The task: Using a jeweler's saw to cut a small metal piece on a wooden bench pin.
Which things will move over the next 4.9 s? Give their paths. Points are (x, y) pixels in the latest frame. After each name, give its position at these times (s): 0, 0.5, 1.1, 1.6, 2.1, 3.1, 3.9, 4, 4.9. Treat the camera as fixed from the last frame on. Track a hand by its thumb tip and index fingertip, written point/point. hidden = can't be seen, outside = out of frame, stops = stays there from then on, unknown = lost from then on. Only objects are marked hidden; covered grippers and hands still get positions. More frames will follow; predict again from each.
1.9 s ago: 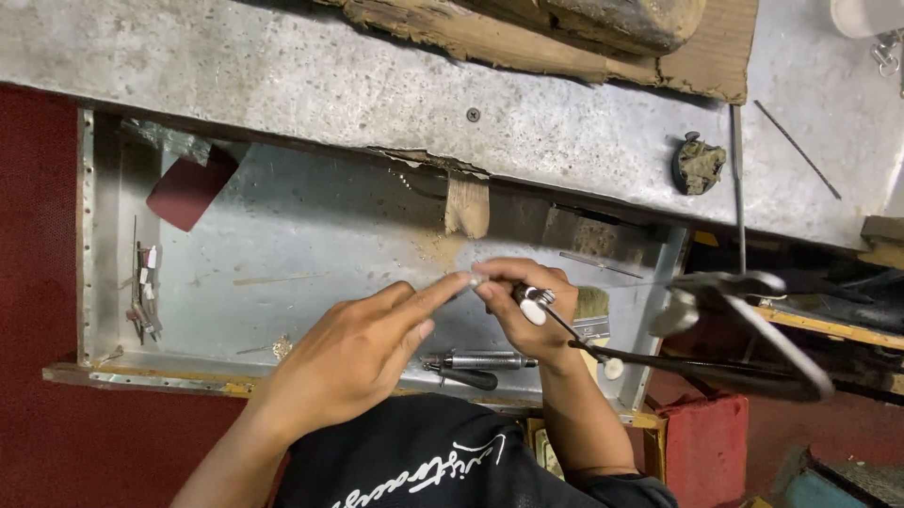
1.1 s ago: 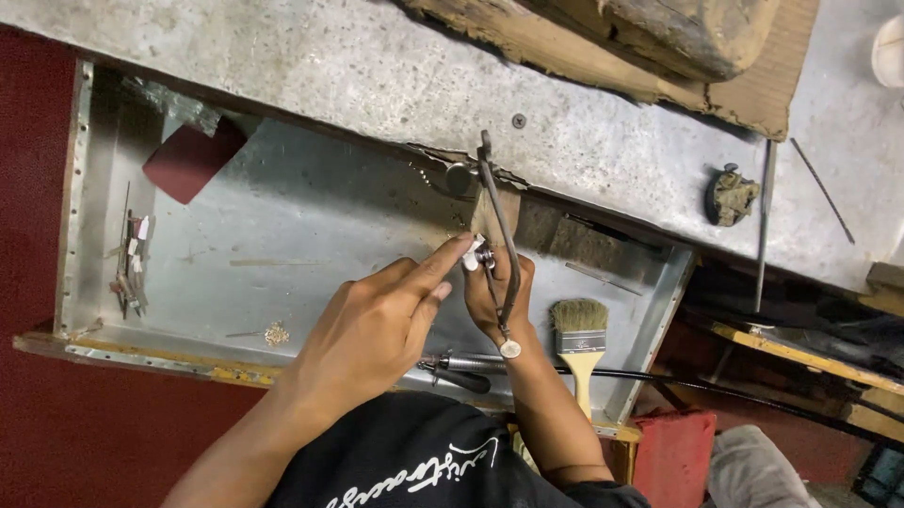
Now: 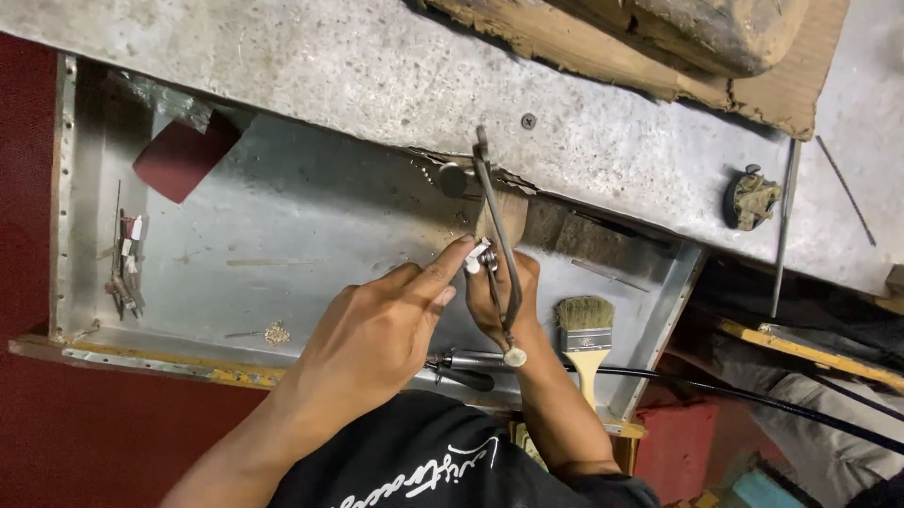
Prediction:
jeweler's saw: (501, 246) (489, 257) (498, 286) (502, 274) (500, 242) (491, 273) (487, 268) (498, 290) (478, 282)
right hand: (485, 260)/(488, 276) (487, 260)/(491, 281) (484, 292)/(476, 287) (477, 274)/(489, 303) (483, 259)/(489, 284) (477, 273)/(470, 274) (480, 272)/(473, 266) (483, 291)/(487, 309) (479, 286)/(481, 295)

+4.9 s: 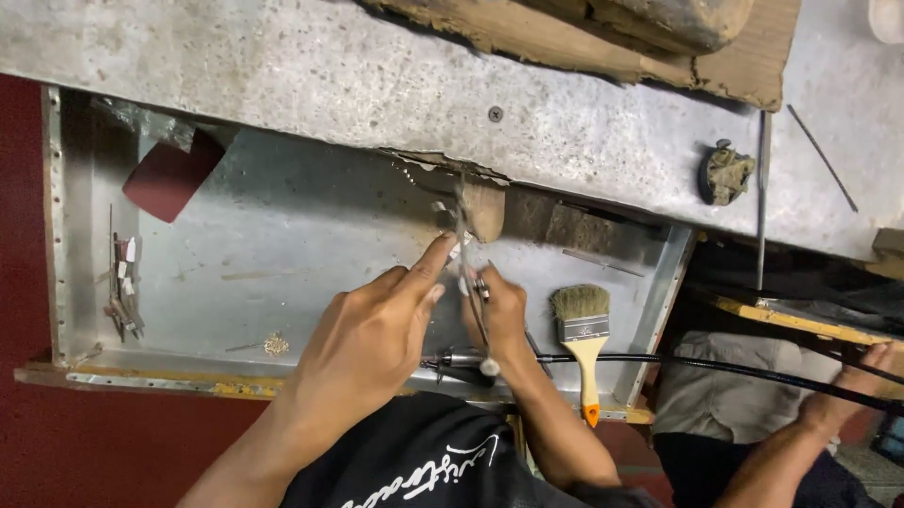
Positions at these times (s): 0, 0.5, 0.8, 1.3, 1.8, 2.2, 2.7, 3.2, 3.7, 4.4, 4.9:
jeweler's saw: (470, 279) (440, 241) (473, 282) (457, 249) (439, 229) (435, 231) (436, 233) (466, 268) (464, 266) (656, 403) (665, 388)
small silver metal piece: (456, 248) (461, 246) (457, 248) (459, 246) (463, 243) (461, 244) (461, 243) (458, 246) (454, 247) (472, 356) (482, 352)
left hand: (428, 301)/(446, 235) (423, 302)/(449, 238) (429, 301)/(450, 233) (427, 302)/(450, 235) (424, 301)/(450, 231) (431, 298)/(452, 230) (427, 303)/(447, 237) (428, 300)/(449, 234) (426, 300)/(447, 234) (409, 393)/(468, 346) (413, 400)/(468, 350)
right hand: (471, 284)/(474, 293) (465, 256)/(470, 266) (468, 288)/(473, 303) (463, 264)/(457, 258) (459, 246)/(463, 259) (464, 248)/(474, 265) (453, 249)/(468, 262) (469, 273)/(463, 271) (471, 265)/(479, 285) (485, 364)/(483, 346) (492, 354)/(482, 335)

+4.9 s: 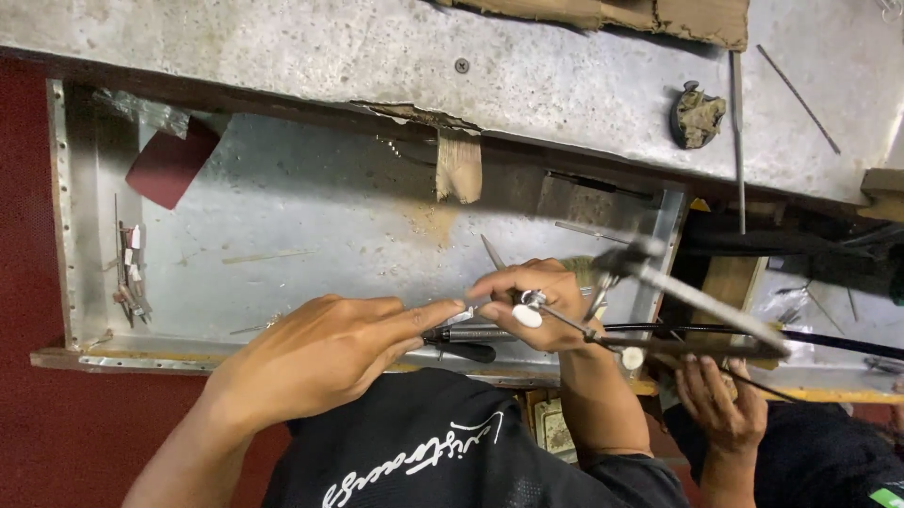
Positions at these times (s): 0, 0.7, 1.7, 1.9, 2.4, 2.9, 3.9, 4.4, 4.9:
jeweler's saw: (650, 327) (681, 382) (586, 255) (529, 253) (470, 243) (465, 240) (453, 199) (466, 228) (455, 222)
small silver metal piece: (470, 306) (472, 282) (440, 212) (449, 195) (446, 188) (448, 190) (447, 188) hidden hidden
left hand: (405, 354)/(456, 305) (423, 330)/(457, 272) (413, 267)/(430, 204) (413, 258)/(434, 190) (410, 255)/(432, 188) (403, 259)/(433, 193) (403, 257)/(434, 190) (403, 254)/(435, 188) (391, 262)/(432, 192)
right hand: (480, 308)/(470, 291) (480, 285)/(486, 272) (476, 252)/(482, 221) (482, 251)/(478, 256) (468, 254)/(467, 257) (467, 253)/(466, 260) (453, 228)/(461, 244) (462, 244)/(455, 243) (456, 222)/(465, 240)

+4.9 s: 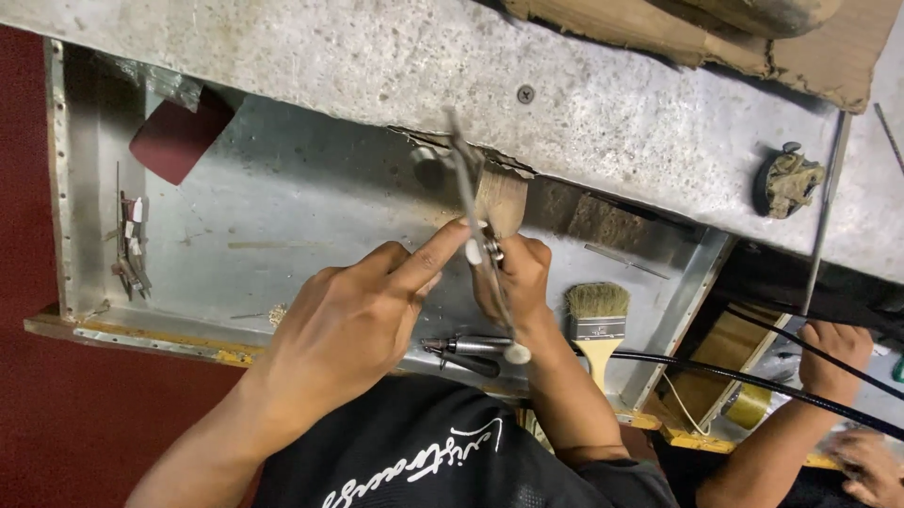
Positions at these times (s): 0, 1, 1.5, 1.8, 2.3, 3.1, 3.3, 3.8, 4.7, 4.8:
jeweler's saw: (480, 240) (473, 224) (483, 231) (479, 221) (475, 238) (467, 236) (490, 260) (476, 225) (481, 238) (493, 257)
left hand: (408, 292)/(464, 225) (410, 282)/(464, 223) (414, 282)/(469, 217) (408, 285)/(469, 217) (402, 287)/(463, 215) (413, 283)/(462, 220) (419, 279)/(469, 213) (409, 283)/(465, 216) (409, 277)/(467, 218) (423, 276)/(470, 210)
right hand: (481, 240)/(488, 261) (488, 257)/(486, 255) (475, 254)/(472, 237) (480, 241)/(492, 266) (481, 244)/(486, 261) (481, 252)/(489, 258) (478, 258)/(480, 274) (484, 245)/(494, 272) (480, 238)/(495, 265) (481, 252)/(478, 259)

